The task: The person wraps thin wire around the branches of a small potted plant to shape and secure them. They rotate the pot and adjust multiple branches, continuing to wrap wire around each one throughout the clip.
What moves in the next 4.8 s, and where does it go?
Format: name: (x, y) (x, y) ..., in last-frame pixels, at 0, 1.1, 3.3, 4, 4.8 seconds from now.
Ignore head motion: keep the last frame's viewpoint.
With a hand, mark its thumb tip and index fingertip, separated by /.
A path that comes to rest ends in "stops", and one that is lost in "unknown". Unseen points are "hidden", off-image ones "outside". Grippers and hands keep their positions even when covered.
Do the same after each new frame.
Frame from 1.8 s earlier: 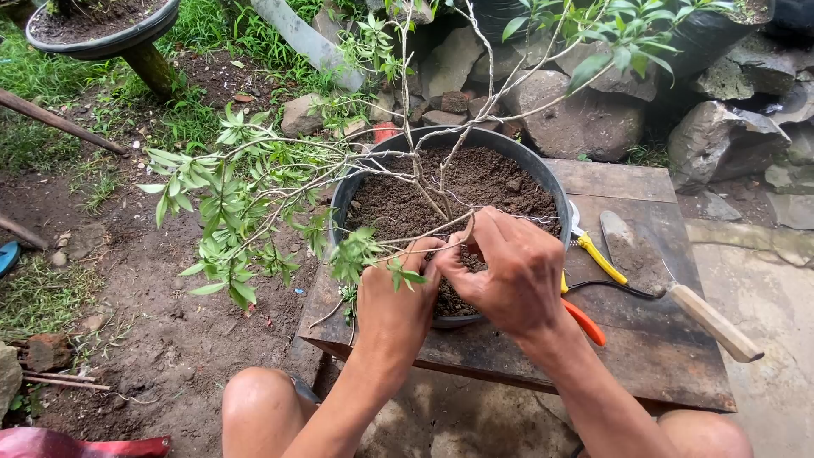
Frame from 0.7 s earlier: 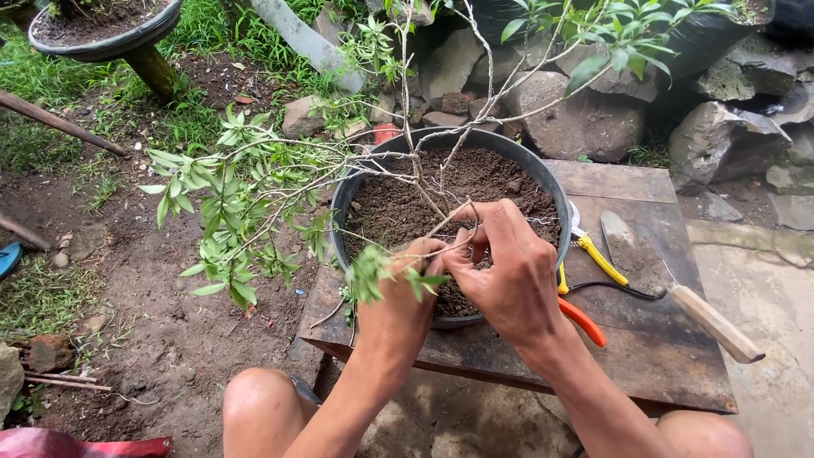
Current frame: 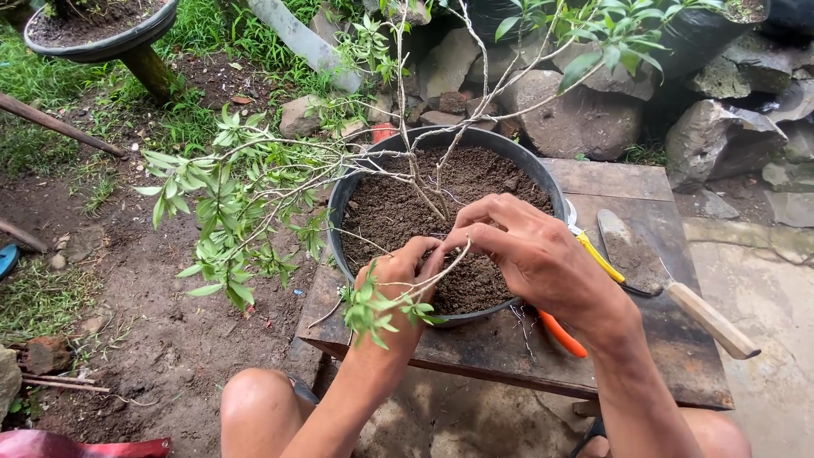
thin silver wire: hidden (463, 244) (468, 252) (446, 241) (445, 241)
right hand: (491, 241)/(448, 243) (460, 247)/(474, 233) outside (454, 254)/(451, 231) (456, 249)/(453, 246)

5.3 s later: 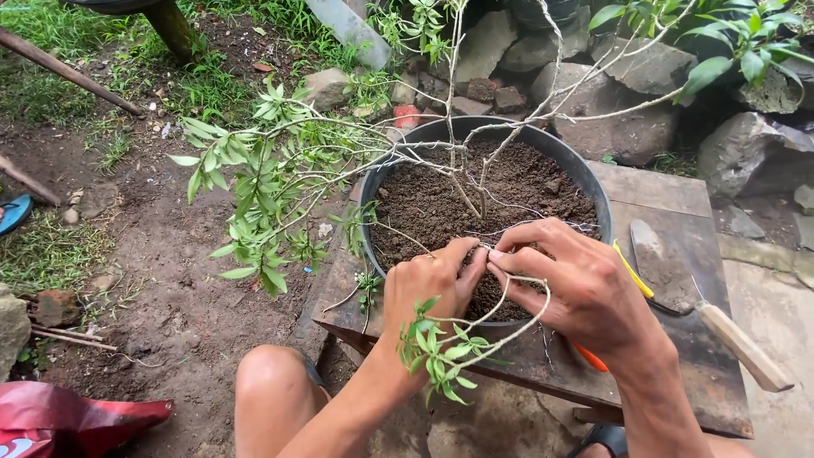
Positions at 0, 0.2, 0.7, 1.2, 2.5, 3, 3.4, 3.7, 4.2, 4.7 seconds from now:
left hand: (484, 253)/(470, 250) (483, 251)/(470, 250) (478, 249)/(469, 247) (483, 248)/(472, 240) (482, 253)/(469, 242) (471, 251)/(463, 246) (473, 249)/(468, 248) (478, 252)/(471, 246) (417, 286)/(410, 275) (440, 258)/(435, 237)
right hand: (497, 270)/(499, 266) (497, 279)/(499, 272) (503, 284)/(501, 275) (529, 239)/(503, 259) (490, 267)/(490, 283) (492, 268)/(481, 258) (494, 267)/(479, 257) (496, 266)/(481, 255) (568, 263)/(558, 244) (595, 282)/(582, 268)

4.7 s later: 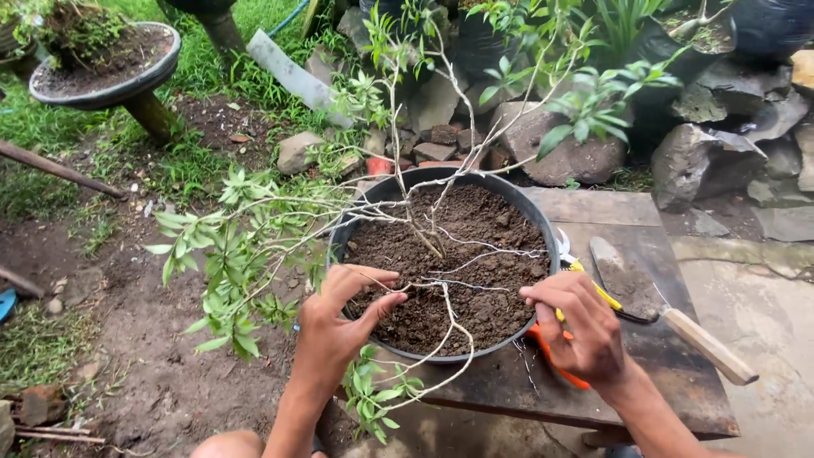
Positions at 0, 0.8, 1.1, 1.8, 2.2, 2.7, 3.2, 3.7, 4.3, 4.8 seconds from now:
left hand: (399, 301)/(394, 282) (413, 293)/(410, 272) (427, 298)/(422, 267) (430, 293)/(428, 279) (427, 291)/(427, 278) (427, 290)/(422, 275) (424, 296)/(424, 282) (387, 285)/(390, 266) (366, 318)/(324, 277) (356, 308)/(325, 262)
right hand: (541, 303)/(528, 293) (475, 286)/(474, 276) (474, 289)/(475, 277) (483, 289)/(488, 291) (483, 293)/(483, 289) (492, 289)/(492, 289) (494, 253)/(486, 238) (490, 264)/(488, 226) (498, 236)/(491, 216) (470, 174)/(471, 163)

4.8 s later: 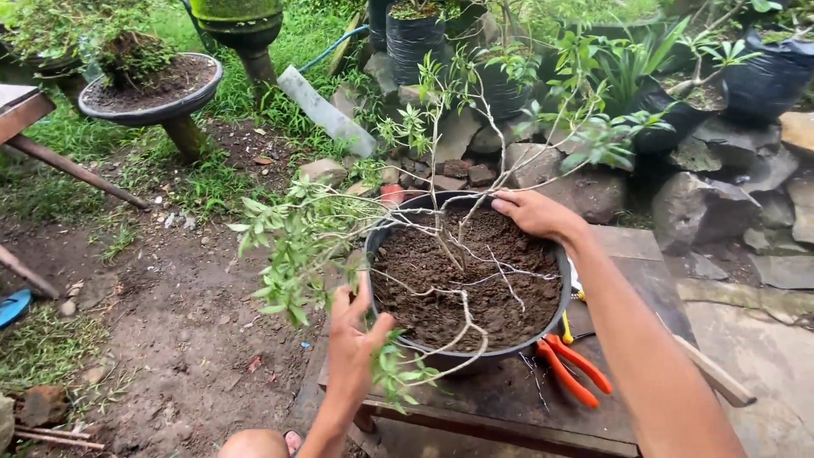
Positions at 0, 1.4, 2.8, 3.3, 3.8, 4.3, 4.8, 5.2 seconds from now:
left hand: (387, 312)/(360, 269) (388, 286)/(362, 270) (489, 318)/(478, 321) (469, 320)/(502, 342) (485, 301)/(479, 288) (472, 298)/(476, 296) (497, 331)/(488, 305) (456, 325)/(458, 311)
right hand: (492, 201)/(492, 192) (545, 235)/(552, 264) (555, 237)/(546, 229) (551, 237)/(554, 227) (558, 259)/(562, 240) (549, 243)/(563, 243) (555, 244)/(575, 226) (572, 288)/(559, 295)

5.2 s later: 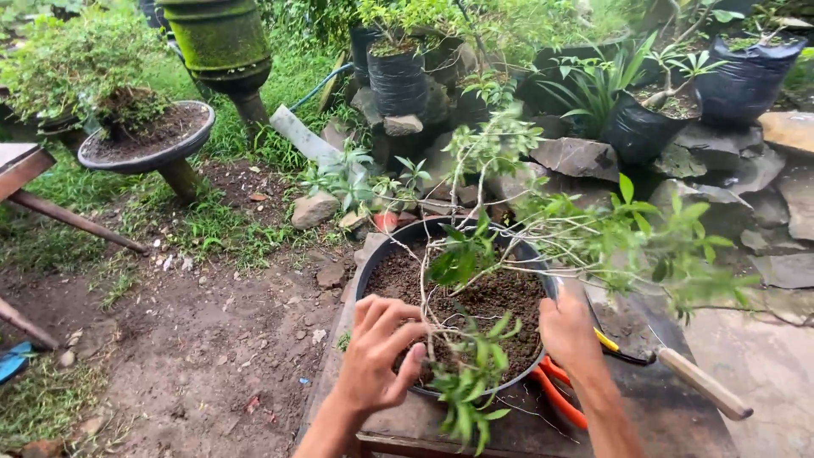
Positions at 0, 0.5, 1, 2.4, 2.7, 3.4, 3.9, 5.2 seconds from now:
orange-handled pliers: (556, 388) (556, 388) (556, 388) (556, 388) (556, 388) (556, 388) (556, 373) (593, 335)
left hand: (422, 350)/(427, 335) (451, 361)/(461, 348) (401, 308)/(407, 319) (406, 310)/(422, 300) (387, 336)/(415, 297) (409, 307)/(415, 295) (397, 304)/(414, 307) (388, 306)/(408, 309)
right hand: (547, 303)/(537, 310) (537, 280)/(533, 277) (543, 294)/(556, 326) (466, 326)/(474, 328) (472, 320)/(475, 323) (554, 410)/(565, 410) (563, 369)/(576, 359) (540, 353)/(509, 324)

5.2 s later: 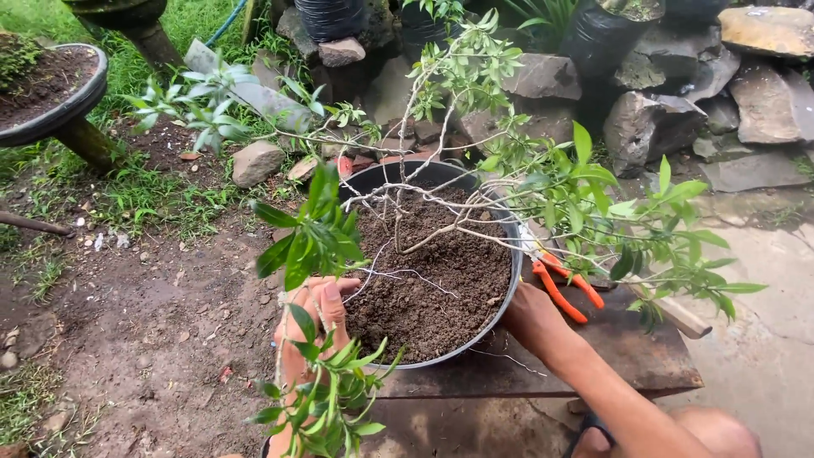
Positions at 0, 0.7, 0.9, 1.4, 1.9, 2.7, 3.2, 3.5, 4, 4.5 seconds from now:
small potted plant in dark round pot: (413, 260) (394, 264) (398, 269) (425, 253) (434, 254) (437, 257) (433, 261) (433, 261) (432, 262) (420, 261)
short piece of thin wire: hidden (466, 334) (387, 298) (363, 306) (366, 316) (379, 322) (371, 332) (371, 332) (372, 336) hidden
left hand: (329, 287)/(355, 284) (369, 314)/(374, 300) (383, 328)/(381, 296) (352, 311)/(355, 306) (358, 329)/(360, 314) (362, 311)/(369, 321) (370, 342)/(358, 330) (360, 339)/(358, 333) (350, 346)/(356, 342) (348, 349)/(367, 341)
right hand: (508, 301)/(474, 276) (474, 336)/(468, 341) (394, 307)/(386, 293) (374, 321)/(350, 311) (368, 329)/(350, 324) (384, 322)/(391, 348) (377, 332)/(344, 344) (377, 340)/(345, 344) (375, 353)/(341, 348) (375, 360)/(365, 373)

